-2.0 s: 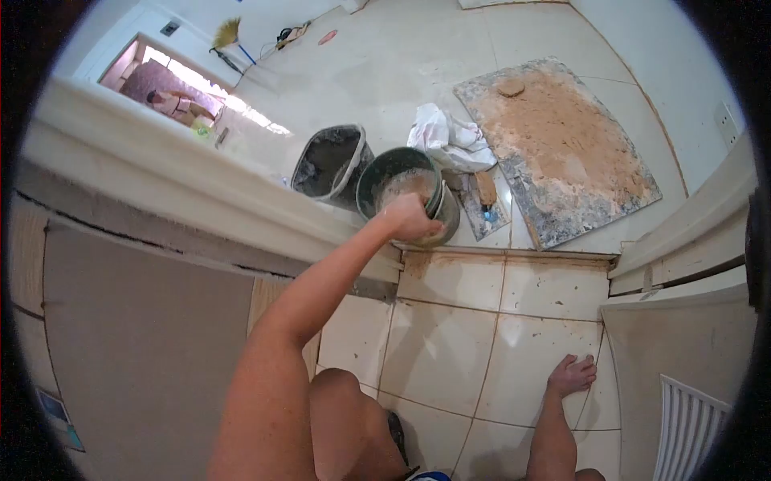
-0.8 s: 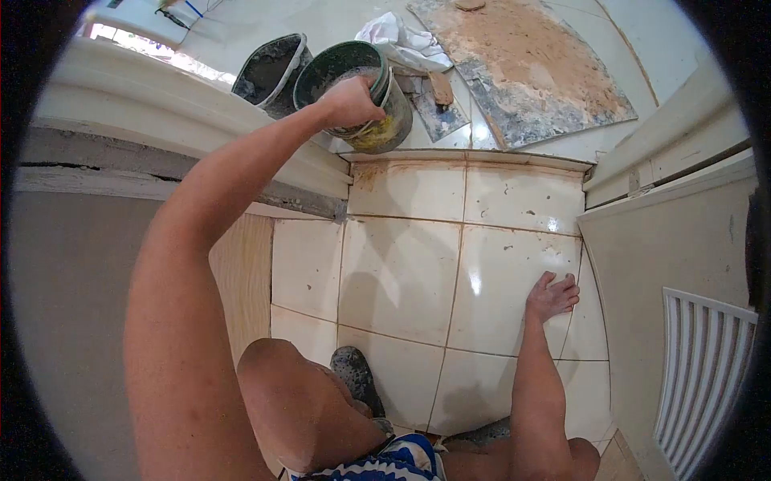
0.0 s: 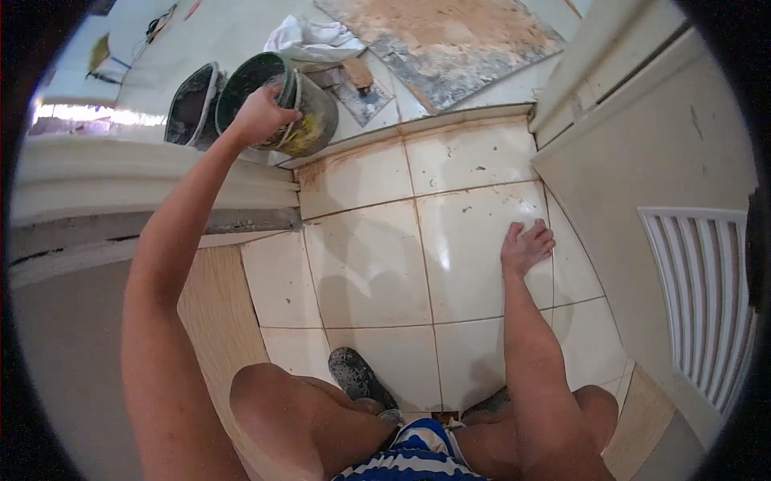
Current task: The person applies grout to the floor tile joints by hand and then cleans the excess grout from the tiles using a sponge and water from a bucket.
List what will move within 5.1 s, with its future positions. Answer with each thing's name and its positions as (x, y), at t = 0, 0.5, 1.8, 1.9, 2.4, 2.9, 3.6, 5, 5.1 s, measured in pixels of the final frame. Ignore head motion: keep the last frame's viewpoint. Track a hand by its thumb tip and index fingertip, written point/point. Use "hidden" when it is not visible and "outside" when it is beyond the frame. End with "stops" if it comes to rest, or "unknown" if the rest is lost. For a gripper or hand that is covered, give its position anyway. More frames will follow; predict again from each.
blue sponge: hidden (276, 94) (277, 92) (277, 91) (233, 108) (246, 313) (266, 298) (305, 312) (331, 306)
left hand: (296, 115)/(281, 100) (305, 102)/(292, 88) (301, 97)/(293, 95) (300, 97)/(290, 96) (255, 113)/(221, 102) (247, 299)/(232, 299) (276, 301)/(257, 297) (315, 324)/(303, 310) (323, 325)/(312, 307)
right hand: (522, 225)/(539, 223) (522, 225)/(538, 223) (522, 225)/(538, 222) (521, 225)/(538, 222) (519, 224)/(539, 221) (516, 228)/(536, 222) (515, 236)/(533, 226) stops

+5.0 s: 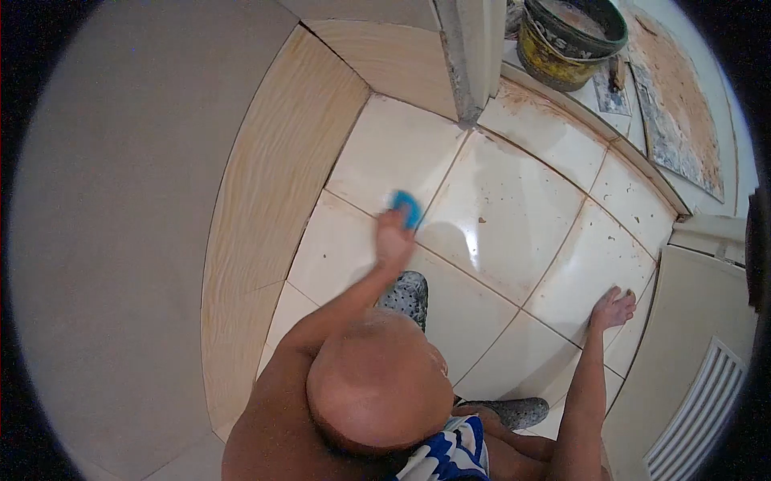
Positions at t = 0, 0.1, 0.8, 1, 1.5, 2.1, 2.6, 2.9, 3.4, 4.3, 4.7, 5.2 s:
blue sponge: (406, 209) (460, 226) (369, 223) (358, 208) (337, 181) (315, 238) (394, 183) (430, 203) (409, 170) (513, 147) (432, 171) (577, 295)
left hand: (407, 230)/(406, 207) (432, 239)/(437, 213) (354, 214)/(346, 197) (359, 218)/(339, 193) (344, 195)/(327, 178) (317, 246)/(306, 226) (391, 204)/(378, 174) (437, 218)/(414, 187) (419, 188)/(402, 159) (509, 159)/(504, 119) (416, 190)/(433, 158) (558, 303)/(565, 272)
right hand: (618, 287)/(631, 292) (618, 287)/(631, 292) (619, 288)/(630, 292) (619, 288)/(631, 291) (618, 287)/(632, 290) (619, 288)/(631, 291) (619, 288)/(631, 292) (619, 287)/(631, 290) (619, 288)/(630, 291) (623, 285)/(634, 283) (629, 332)/(634, 321) (539, 384)/(542, 375)

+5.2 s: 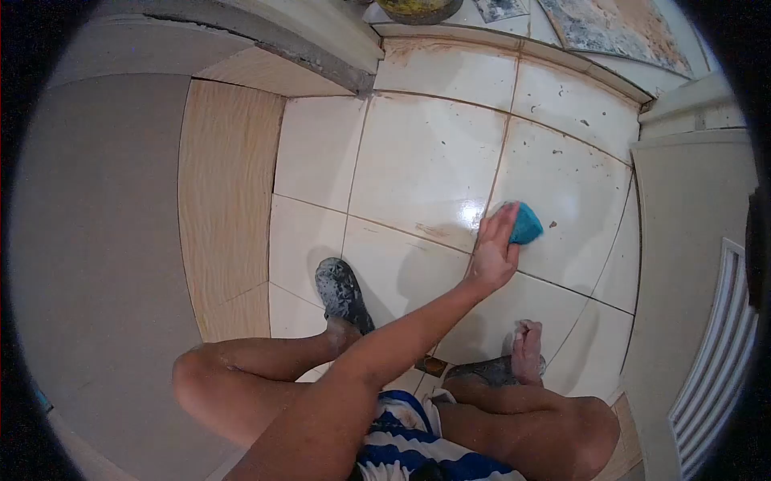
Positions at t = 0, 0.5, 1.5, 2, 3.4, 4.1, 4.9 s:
blue sponge: (520, 224) (450, 227) (451, 238) (349, 210) (490, 142) (523, 294) (601, 340)
left hand: (501, 239)/(495, 202) (446, 246)/(431, 215) (434, 224)/(425, 191) (365, 224)/(358, 201) (471, 155)/(496, 121) (518, 289)/(539, 297) (589, 349)/(598, 353)
right hand: (518, 335)/(523, 325) (499, 349)/(508, 335) (504, 347)/(514, 335) (506, 346)/(516, 335) (508, 346)/(518, 336) (509, 346)/(519, 336) (497, 349)/(507, 334)

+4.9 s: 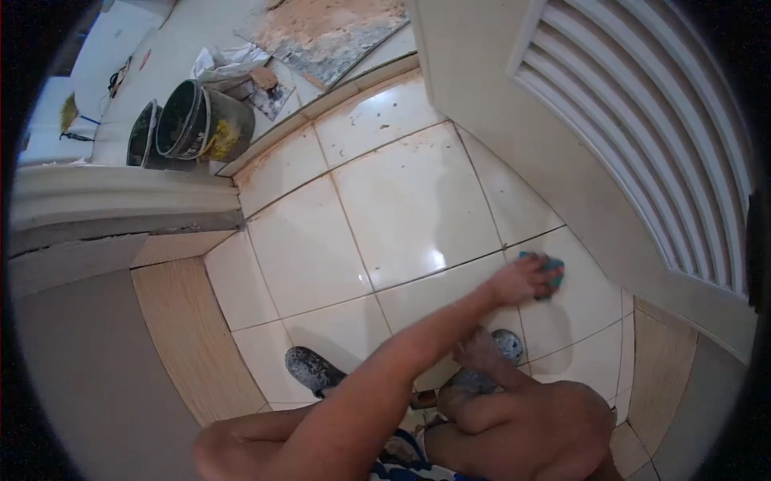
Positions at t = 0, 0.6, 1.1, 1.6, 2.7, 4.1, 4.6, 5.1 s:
blue sponge: (543, 273) (480, 280) (513, 236) (379, 132) (420, 135) (262, 195) (261, 205) (257, 205)
left hand: (538, 290)/(551, 286) (467, 290)/(483, 282) (496, 261)/(516, 248) (390, 146)/(390, 133) (419, 151)/(428, 125) (265, 217)/(265, 197) (270, 208)/(253, 213) (269, 212)/(257, 209)

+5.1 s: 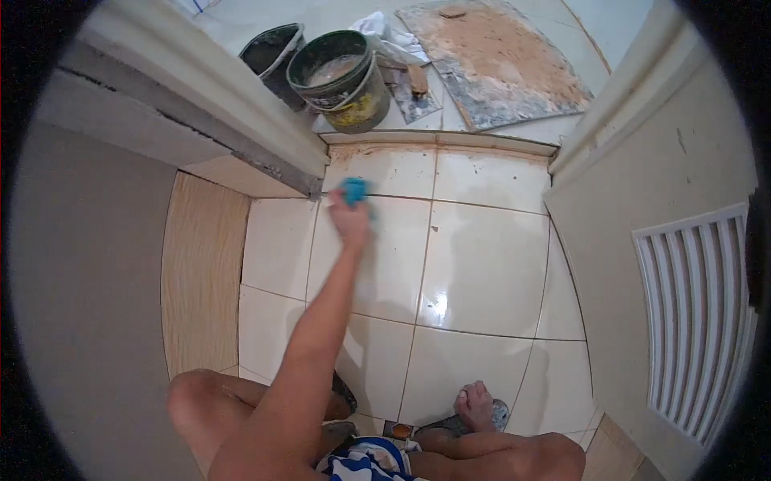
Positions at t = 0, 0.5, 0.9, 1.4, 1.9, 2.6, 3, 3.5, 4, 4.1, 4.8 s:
blue sponge: (353, 191) (425, 212) (394, 196) (341, 170) (341, 149) (440, 149) (500, 156) (525, 158) (497, 226) (477, 208) (481, 223)
left hand: (362, 205)/(350, 195) (414, 220)/(400, 199) (405, 205)/(387, 190) (349, 187)/(331, 163) (349, 156)/(332, 145) (456, 155)/(436, 140) (513, 169)/(502, 146) (514, 165)/(526, 147) (486, 215)/(505, 215) (465, 208)/(485, 201) (491, 243)/(498, 223)
right hand: (463, 394)/(466, 391) (462, 395)/(464, 391) (462, 396)/(465, 390) (470, 392)/(471, 386) (516, 295)/(522, 286) (515, 287)/(523, 280) (518, 286)/(524, 277) (517, 287)/(525, 280) (517, 289)/(526, 281) (517, 289)/(526, 281) (530, 432)/(542, 421)

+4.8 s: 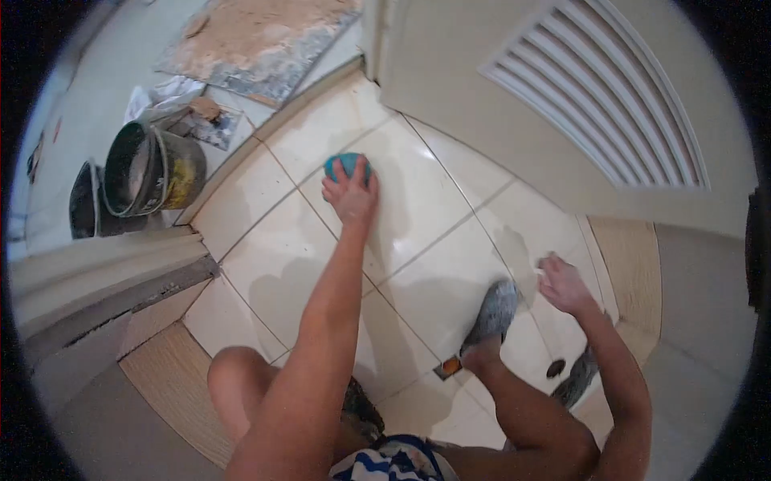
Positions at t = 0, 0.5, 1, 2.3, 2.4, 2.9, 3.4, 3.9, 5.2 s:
blue sponge: (347, 170) (365, 183) (454, 365) (455, 366) (452, 367) (432, 382) (447, 384) (242, 314) (147, 149)
left hand: (369, 176)/(360, 157) (380, 194)/(374, 184) (454, 380)/(470, 368) (447, 378)/(462, 368) (443, 382)/(458, 372) (434, 380)/(437, 370) (448, 383)/(453, 350) (208, 316)/(240, 282) (149, 155)/(151, 135)
right hand: (539, 284)/(539, 268) (579, 459)/(586, 447) (597, 399)/(598, 386) (603, 388)/(600, 382) (604, 388)/(601, 382) (603, 378)/(601, 374) (588, 391)/(596, 378) (523, 428)/(538, 388) (437, 281)/(436, 264)

